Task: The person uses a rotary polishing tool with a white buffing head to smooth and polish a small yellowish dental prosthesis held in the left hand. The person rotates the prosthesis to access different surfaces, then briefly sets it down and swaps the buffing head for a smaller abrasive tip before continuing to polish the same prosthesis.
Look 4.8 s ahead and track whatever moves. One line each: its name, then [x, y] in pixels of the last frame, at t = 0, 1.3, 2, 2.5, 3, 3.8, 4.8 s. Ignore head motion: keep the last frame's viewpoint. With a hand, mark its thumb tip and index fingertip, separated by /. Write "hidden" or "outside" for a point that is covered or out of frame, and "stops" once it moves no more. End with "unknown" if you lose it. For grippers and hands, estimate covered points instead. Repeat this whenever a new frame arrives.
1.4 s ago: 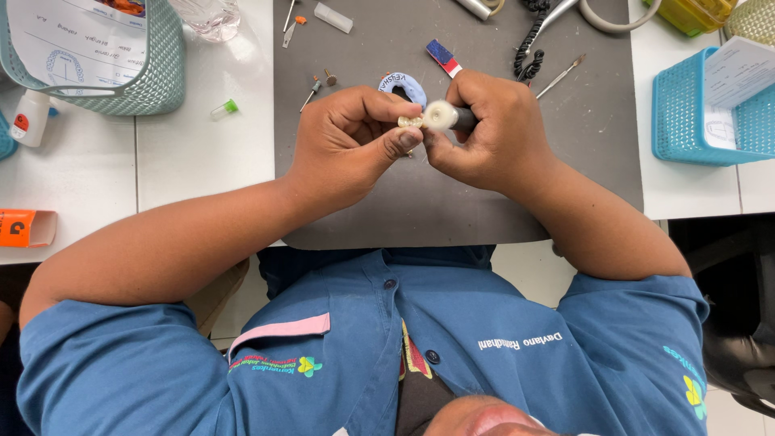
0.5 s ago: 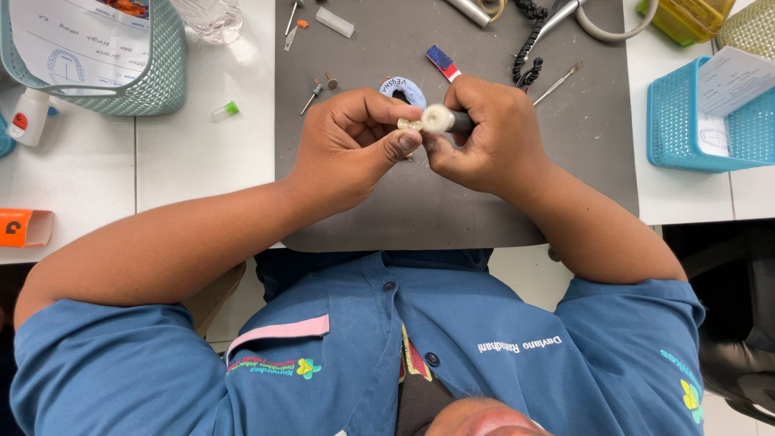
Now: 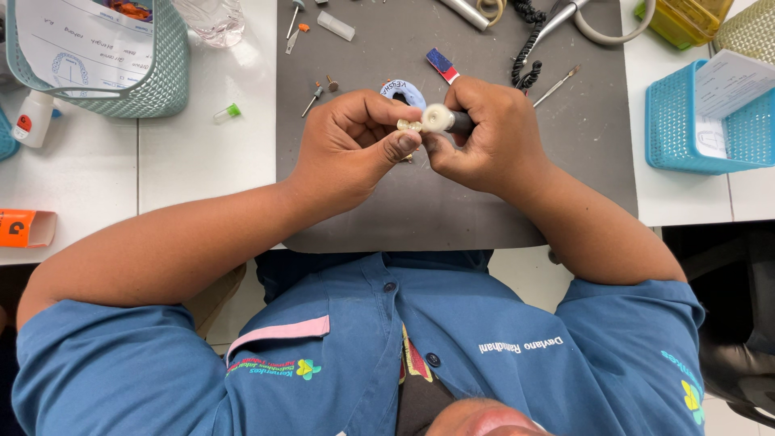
right hand: [428, 135]/[459, 123] [418, 137]/[465, 119] [418, 131]/[477, 118] stops

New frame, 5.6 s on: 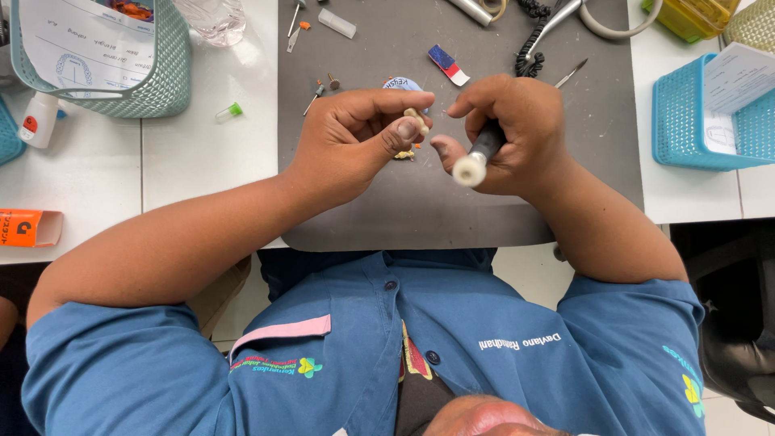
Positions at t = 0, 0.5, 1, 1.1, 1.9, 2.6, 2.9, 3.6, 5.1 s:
rotary polishing handpiece with white buffing head: [487, 143] [474, 161] [480, 153] [478, 154] [471, 128] stops
small yellowish dental prosthesis: [417, 121] [422, 129] [429, 133] [428, 135] [424, 131] [425, 134] [424, 133] [424, 134] [424, 140]
left hand: [412, 130]/[427, 103] [419, 140]/[423, 118] [418, 142]/[431, 124] [416, 140]/[431, 124] [416, 144]/[431, 118] [418, 146]/[433, 122] stops
right hand: [432, 142]/[460, 111] [425, 154]/[428, 119] [423, 157]/[444, 117] [419, 159]/[440, 119] [420, 148]/[480, 124] [419, 155]/[482, 129] [413, 152]/[484, 124] stops

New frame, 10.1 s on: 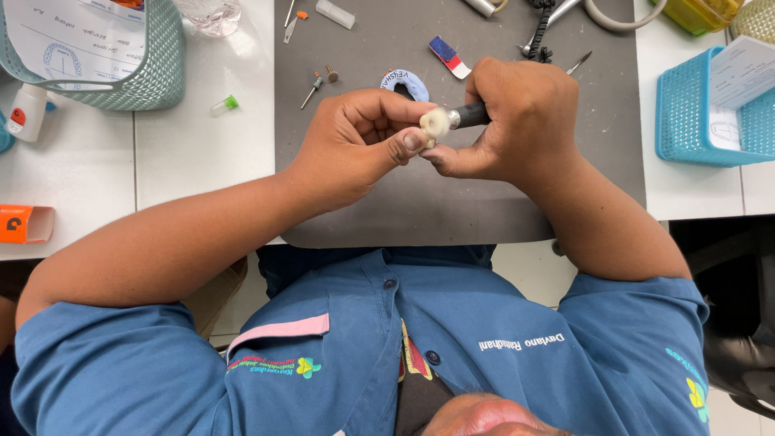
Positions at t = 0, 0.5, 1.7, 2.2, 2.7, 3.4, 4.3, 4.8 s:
small yellowish dental prosthesis: [430, 139] [433, 139] [425, 124] [424, 135] [428, 135] [427, 136] [425, 134] [423, 131]
left hand: [420, 138]/[434, 121] [420, 139]/[434, 122] [417, 134]/[436, 112] [416, 135]/[432, 114] [418, 134]/[429, 117] [416, 131]/[435, 110] [415, 131]/[433, 108] [413, 126]/[431, 104]

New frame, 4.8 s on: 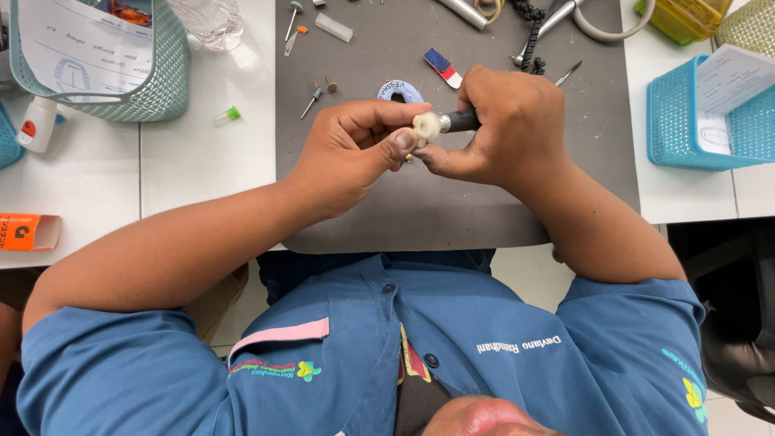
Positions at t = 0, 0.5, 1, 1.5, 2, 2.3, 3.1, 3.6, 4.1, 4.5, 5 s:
rotary polishing handpiece with white buffing head: [461, 120] [463, 121] [474, 144] [477, 162] [474, 163] [479, 153] [482, 117] [520, 72] [524, 77] [503, 69] [503, 70]
small yellowish dental prosthesis: [419, 139] [424, 129] [416, 128] [426, 131] [430, 130] [427, 144] [418, 134] [161, 175] outside outside hidden
left hand: [409, 135]/[426, 114] [409, 134]/[426, 111] [401, 130]/[424, 107] [409, 139]/[421, 118] [414, 139]/[419, 122] [406, 133]/[425, 129] [411, 140]/[424, 102] [165, 162]/[140, 120] outside outside outside
right hand: [415, 142]/[478, 117] [416, 145]/[478, 120] [426, 162]/[481, 136] [423, 157]/[449, 123] [432, 139]/[448, 123] [437, 146]/[450, 130] [439, 127]/[444, 110] [469, 66]/[477, 73] [474, 68]/[485, 66] [464, 61]/[476, 66] [464, 60]/[478, 60]

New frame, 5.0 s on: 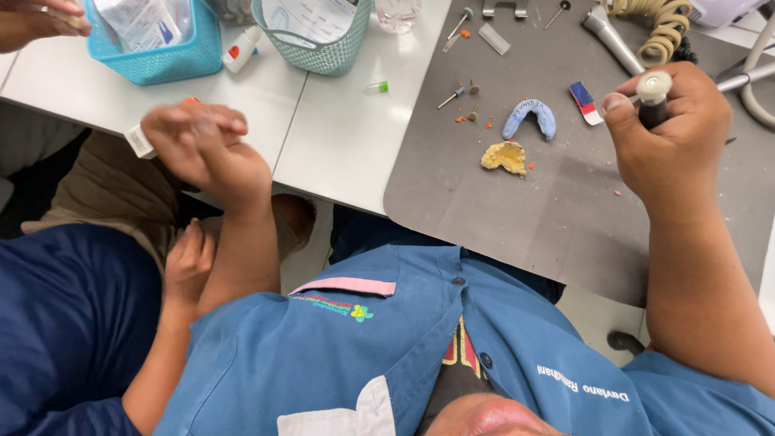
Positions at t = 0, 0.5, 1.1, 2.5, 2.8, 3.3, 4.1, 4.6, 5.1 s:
rotary polishing handpiece with white buffing head: [653, 111] [653, 111] [626, 117] [640, 121] [633, 124] [633, 123] [632, 123] stops
orange and white carton: [145, 137] [145, 137] [176, 101] [254, 105] [235, 102] [219, 82] [210, 77] stops
small white glue bottle: [241, 50] [241, 50] [241, 50] [241, 50] [241, 50] [241, 50] [241, 50] [241, 50] [165, 34]
left hand: [180, 122]/[171, 119] [228, 113]/[197, 90] [261, 61]/[246, 47] [238, 129]/[251, 86] [230, 115]/[222, 86] [209, 95]/[170, 66] [208, 93]/[199, 65] [220, 82]/[218, 73] [133, 57]/[124, 64]
right hand: [614, 95]/[628, 98] [614, 95]/[628, 103] [588, 102]/[605, 114] [610, 113]/[629, 114] [604, 117]/[620, 117] [600, 112]/[617, 118] [597, 114]/[612, 119] stops

